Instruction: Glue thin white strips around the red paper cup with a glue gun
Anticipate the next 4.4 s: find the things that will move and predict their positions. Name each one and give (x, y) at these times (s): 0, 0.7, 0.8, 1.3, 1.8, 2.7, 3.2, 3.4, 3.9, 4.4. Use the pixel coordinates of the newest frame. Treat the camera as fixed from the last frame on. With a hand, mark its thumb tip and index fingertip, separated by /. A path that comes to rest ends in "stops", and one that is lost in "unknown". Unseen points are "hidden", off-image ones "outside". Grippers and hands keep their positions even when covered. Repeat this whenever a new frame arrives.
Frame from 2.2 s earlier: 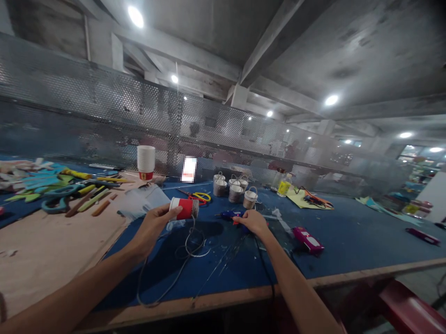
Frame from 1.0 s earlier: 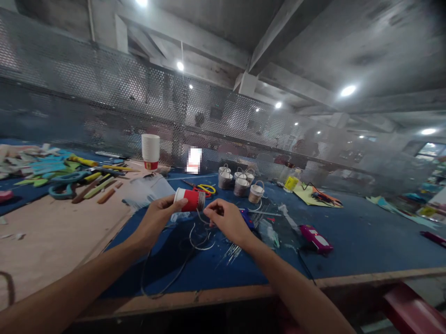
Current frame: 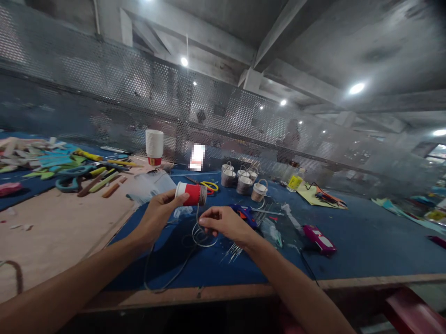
red and white paper cup: (192, 195) (191, 194) (192, 195) (196, 202) (197, 204) (199, 206) (200, 207) (201, 208) (202, 207) (200, 201)
left hand: (193, 195)/(195, 192) (193, 194)/(195, 192) (193, 195)/(195, 193) (198, 200)/(200, 201) (199, 202)/(203, 201) (200, 205)/(204, 206) (200, 207)/(205, 207) (201, 207)/(205, 209) (201, 207)/(206, 207) (198, 203)/(203, 199)
right hand: (197, 221)/(199, 223) (200, 217)/(201, 222) (204, 213)/(205, 219) (208, 198)/(208, 200) (209, 197)/(210, 198) (212, 198)/(213, 200) (212, 199)/(214, 201) (213, 199)/(215, 201) (214, 196)/(214, 200) (207, 214)/(211, 196)

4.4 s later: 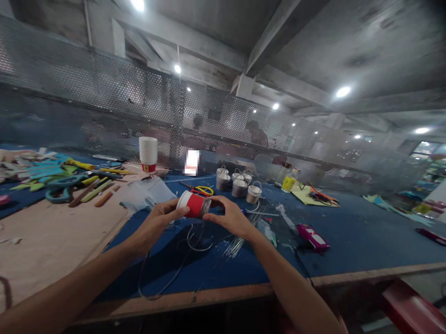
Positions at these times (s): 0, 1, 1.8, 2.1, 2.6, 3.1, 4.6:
red and white paper cup: (194, 206) (186, 195) (186, 197) stops
blue hot glue gun: (240, 215) (240, 215) (243, 197) (235, 184) (225, 200) (221, 206) (219, 209)
left hand: (192, 208)/(197, 204) (188, 200)/(190, 198) stops
right hand: (201, 218)/(205, 200) (246, 199)/(246, 200) (244, 200)/(247, 209) (232, 194)/(232, 200) (217, 209)/(218, 211) (215, 213)/(217, 214) (215, 216)/(218, 215)

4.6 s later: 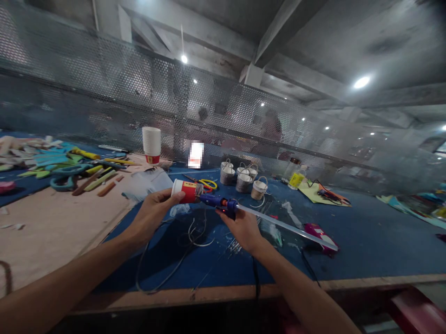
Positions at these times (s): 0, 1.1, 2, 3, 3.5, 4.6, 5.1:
red and white paper cup: (187, 192) (186, 192) (186, 192) (187, 196) (190, 196) (194, 203) (195, 204)
blue hot glue gun: (222, 204) (220, 206) (227, 194) (238, 204) (241, 212) stops
left hand: (188, 192)/(192, 194) (189, 193)/(190, 192) (189, 192)/(190, 192) (188, 194)/(189, 195) (192, 194)/(193, 197) (195, 200)/(198, 201) (197, 202)/(202, 204)
right hand: (218, 211)/(221, 210) (217, 213)/(221, 212) (221, 202)/(225, 210) (239, 203)/(245, 213) (221, 197)/(221, 193) (209, 187)/(210, 193) (210, 187)/(210, 193)

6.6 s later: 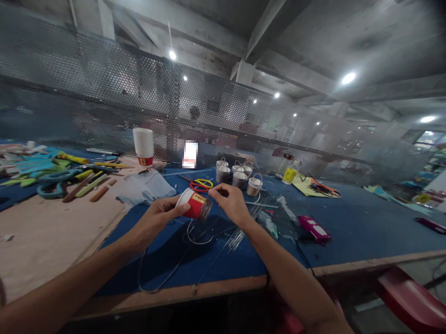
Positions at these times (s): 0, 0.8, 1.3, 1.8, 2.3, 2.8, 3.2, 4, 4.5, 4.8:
red and white paper cup: (194, 204) (196, 205) (196, 204) (191, 208) (193, 212) (194, 211) (195, 212) (201, 204) (200, 193) (197, 190)
blue hot glue gun: (242, 212) (242, 212) (242, 212) (242, 212) (242, 212) (242, 212) (242, 212) hidden hidden (235, 206)
left hand: (194, 205)/(199, 205) (194, 207)/(200, 205) (195, 206)/(198, 200) (191, 196)/(193, 202) (195, 203)/(197, 207) (194, 205)/(194, 207) (194, 207)/(193, 209) (204, 198)/(202, 200) (201, 190)/(200, 193) (197, 189)/(196, 190)
right hand: (209, 190)/(210, 196) (209, 193)/(209, 198) (211, 189)/(210, 197) (206, 194)/(206, 200) (206, 195)/(206, 201) (207, 194)/(206, 200) (207, 194)/(206, 200) (215, 187)/(215, 191) (224, 183)/(219, 185) (237, 198)/(241, 204)

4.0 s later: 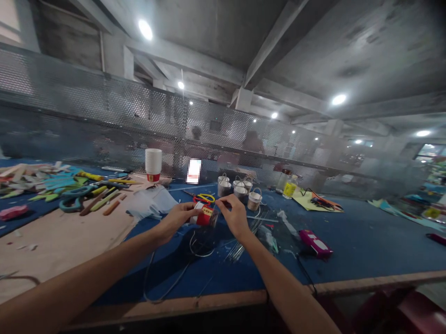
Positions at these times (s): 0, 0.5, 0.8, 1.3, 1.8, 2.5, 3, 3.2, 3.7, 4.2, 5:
red and white paper cup: (204, 216) (203, 206) (200, 204) (202, 202) (199, 201) stops
blue hot glue gun: hidden hidden (235, 219) (239, 213) (234, 186) (229, 202) (226, 206) stops
left hand: (207, 210)/(205, 213) (204, 204)/(203, 206) (201, 203)/(199, 204) (200, 201)/(199, 201) (197, 199)/(195, 201) stops
right hand: (217, 200)/(217, 204) (225, 196)/(221, 199) (238, 212)/(242, 218) (241, 217)/(249, 225) (232, 196)/(233, 199) (221, 210)/(222, 215) (219, 213)/(221, 210) stops

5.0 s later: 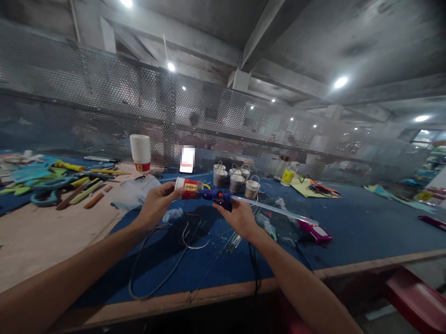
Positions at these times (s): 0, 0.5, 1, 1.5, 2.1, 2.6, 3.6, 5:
red and white paper cup: (189, 189) (190, 190) (191, 190) (192, 190) (195, 191) (190, 188) (187, 185) (195, 199)
blue hot glue gun: (220, 197) (220, 195) (223, 193) (225, 192) (229, 188) (228, 195) (216, 214) (216, 214)
thin white cord strip: (184, 239) (184, 239) (184, 239) (184, 239) (184, 239) (184, 239) (184, 236) (201, 233)
left hand: (189, 187)/(188, 189) (189, 188)/(189, 190) (191, 189)/(190, 189) (191, 190)/(191, 191) (192, 193)/(193, 192) (188, 186)/(188, 186) (185, 183)/(186, 184) (194, 196)/(194, 196)
right hand: (214, 204)/(217, 199) (216, 203)/(219, 197) (217, 201)/(220, 197) (219, 199)/(222, 192) (221, 195)/(225, 197) (224, 197)/(232, 207) (184, 216)/(187, 209) (208, 186)/(209, 190)

